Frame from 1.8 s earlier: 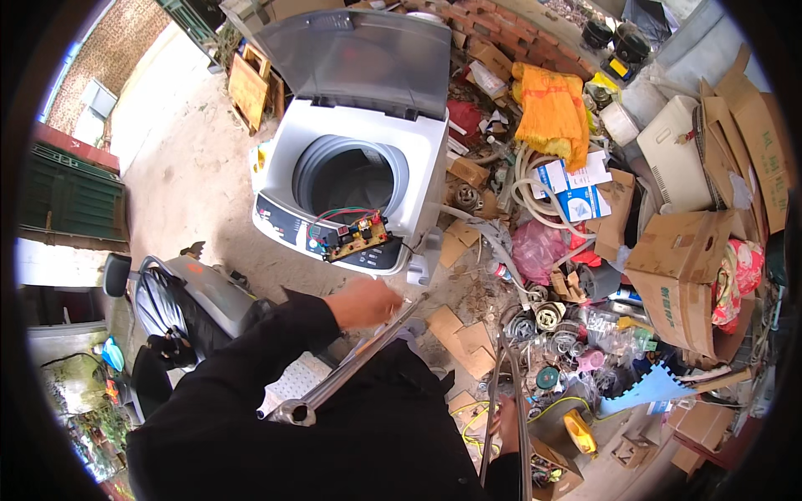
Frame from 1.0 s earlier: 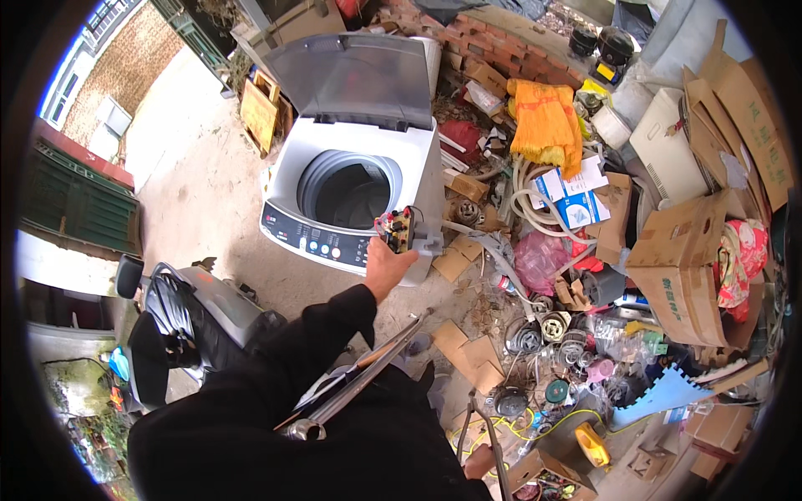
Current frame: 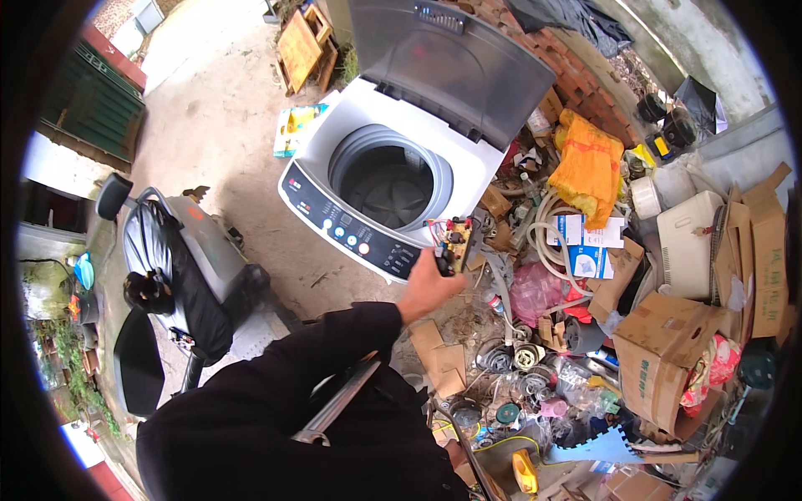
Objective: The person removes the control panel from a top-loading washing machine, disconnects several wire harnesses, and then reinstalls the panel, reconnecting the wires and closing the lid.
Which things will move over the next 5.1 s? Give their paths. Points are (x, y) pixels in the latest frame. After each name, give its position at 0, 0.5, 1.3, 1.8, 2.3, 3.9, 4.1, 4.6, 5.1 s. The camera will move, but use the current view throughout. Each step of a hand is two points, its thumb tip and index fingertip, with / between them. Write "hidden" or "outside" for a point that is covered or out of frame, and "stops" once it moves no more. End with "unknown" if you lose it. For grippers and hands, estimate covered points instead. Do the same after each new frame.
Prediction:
circuit board in black housing with wires: (454, 244) (425, 228) (418, 238) (417, 228) (421, 212) (380, 279) (386, 283) (401, 292) (404, 289)
grey plastic cover panel: (476, 244) (456, 255) (482, 249) (484, 152) (395, 164) hidden (407, 293) hidden hidden
dark translucent washing machine lid: (449, 69) (449, 69) (449, 69) (449, 69) (449, 69) (431, 67) (438, 67) (448, 65) (466, 73)
left hand: (463, 275)/(441, 259) (408, 237)/(409, 226) (397, 255)/(404, 231) (397, 235)/(400, 218) (417, 194)/(418, 191) (416, 185)/(393, 186) (417, 190)/(395, 193) (406, 198)/(381, 204) (397, 197)/(375, 204)
right hand: (451, 437)/(453, 443) (456, 430)/(461, 430) (478, 276)/(473, 265) (495, 212)/(507, 168) (434, 227)/(436, 170) (405, 207)/(392, 199) (407, 210)/(401, 205) (499, 223)/(511, 210) (434, 258)/(453, 252)

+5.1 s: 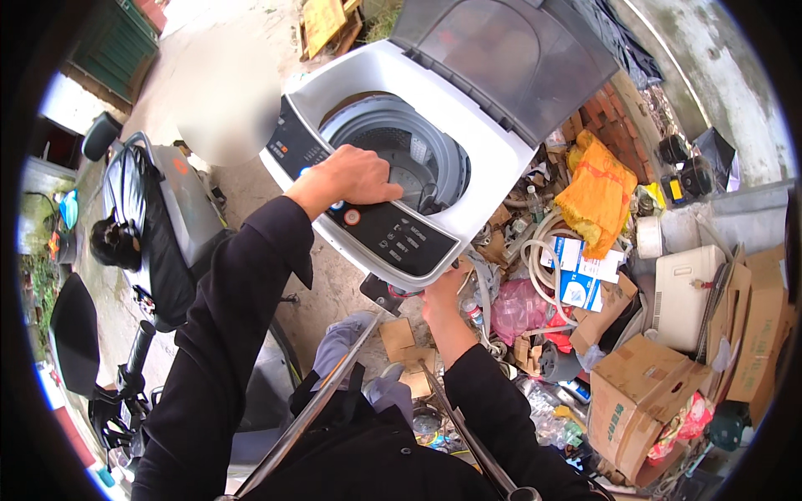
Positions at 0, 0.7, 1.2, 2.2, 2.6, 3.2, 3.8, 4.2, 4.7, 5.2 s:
circuit board in black housing with wires: (382, 292) (402, 306) (476, 325) (445, 338) (450, 336) (440, 337) (424, 263) (438, 239) (429, 250) (428, 259)
grey plastic cover panel: hidden (434, 340) (443, 315) hidden hidden (431, 360) (408, 238) (422, 171) (413, 174) (413, 174)
dark translucent washing machine lid: (504, 60) (507, 65) (487, 61) (487, 64) (405, 139) (420, 138) stops
left hand: (393, 187)/(367, 190) (394, 164)/(370, 164) (370, 202)/(361, 201) (515, 39)/(538, 25) (395, 198)/(444, 185) (389, 345)/(379, 324) (397, 260)/(427, 215) (384, 128)/(409, 121) (415, 260)/(430, 223) (406, 264)/(440, 237)
right hand: (421, 260)/(442, 257) (433, 311)/(424, 294) (494, 307)/(488, 303) (473, 330)/(470, 329) (481, 329)/(476, 327) (456, 355)/(443, 345) (404, 264)/(404, 252) (402, 219)/(367, 236) (375, 240)/(355, 261) (418, 339)/(413, 343)

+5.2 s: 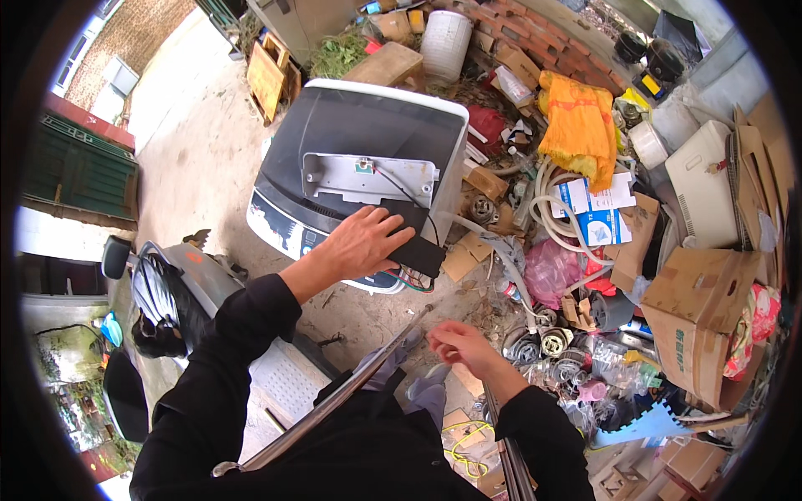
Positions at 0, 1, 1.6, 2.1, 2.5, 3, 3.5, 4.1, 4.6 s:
circuit board in black housing with wires: (415, 254) (405, 260) (413, 265) (417, 277) (430, 276) (446, 274) stops
grey plastic cover panel: (370, 179) (370, 179) (370, 179) (396, 210) (318, 206) stops
white top-loading washing machine: (360, 179) (360, 179) (360, 179) (360, 179) (360, 179) (360, 179) (367, 186) (368, 190) (327, 179)
dark translucent washing machine lid: (363, 144) (363, 144) (363, 144) (363, 144) (363, 144) (363, 144) (363, 144) (356, 159) (303, 145)
left hand: (392, 266)/(411, 230) (400, 271)/(419, 248) (402, 310)/(415, 292) (395, 321)/(403, 304) (390, 329)/(387, 311) (352, 351)/(342, 368) (303, 235)/(293, 247) (300, 236)/(282, 247) (246, 206)/(253, 222)
right hand: (434, 333)/(433, 338) (487, 423)/(485, 425) (487, 426)/(485, 431) (493, 424)/(490, 429) (492, 417)/(490, 422) (502, 391)/(506, 392) (493, 223)/(503, 197) (486, 107)/(455, 118) (402, 77)/(399, 93)

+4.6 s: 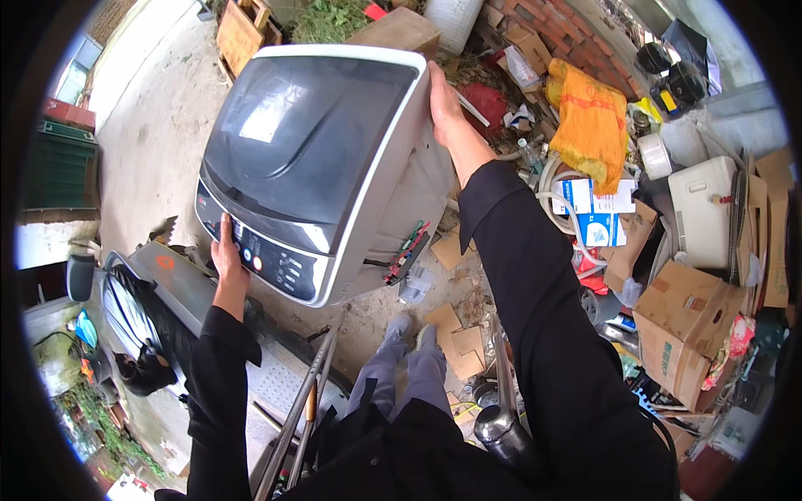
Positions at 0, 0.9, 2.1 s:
white top-loading washing machine: (326, 178) (321, 177) (360, 240)
dark translucent washing machine lid: (305, 144) (297, 145) (357, 237)
left hand: (224, 213)/(234, 230) (214, 196)/(225, 211) (230, 246)/(238, 241)
right hand: (435, 61)/(420, 76) (431, 65)/(419, 83) (460, 283)/(474, 256)

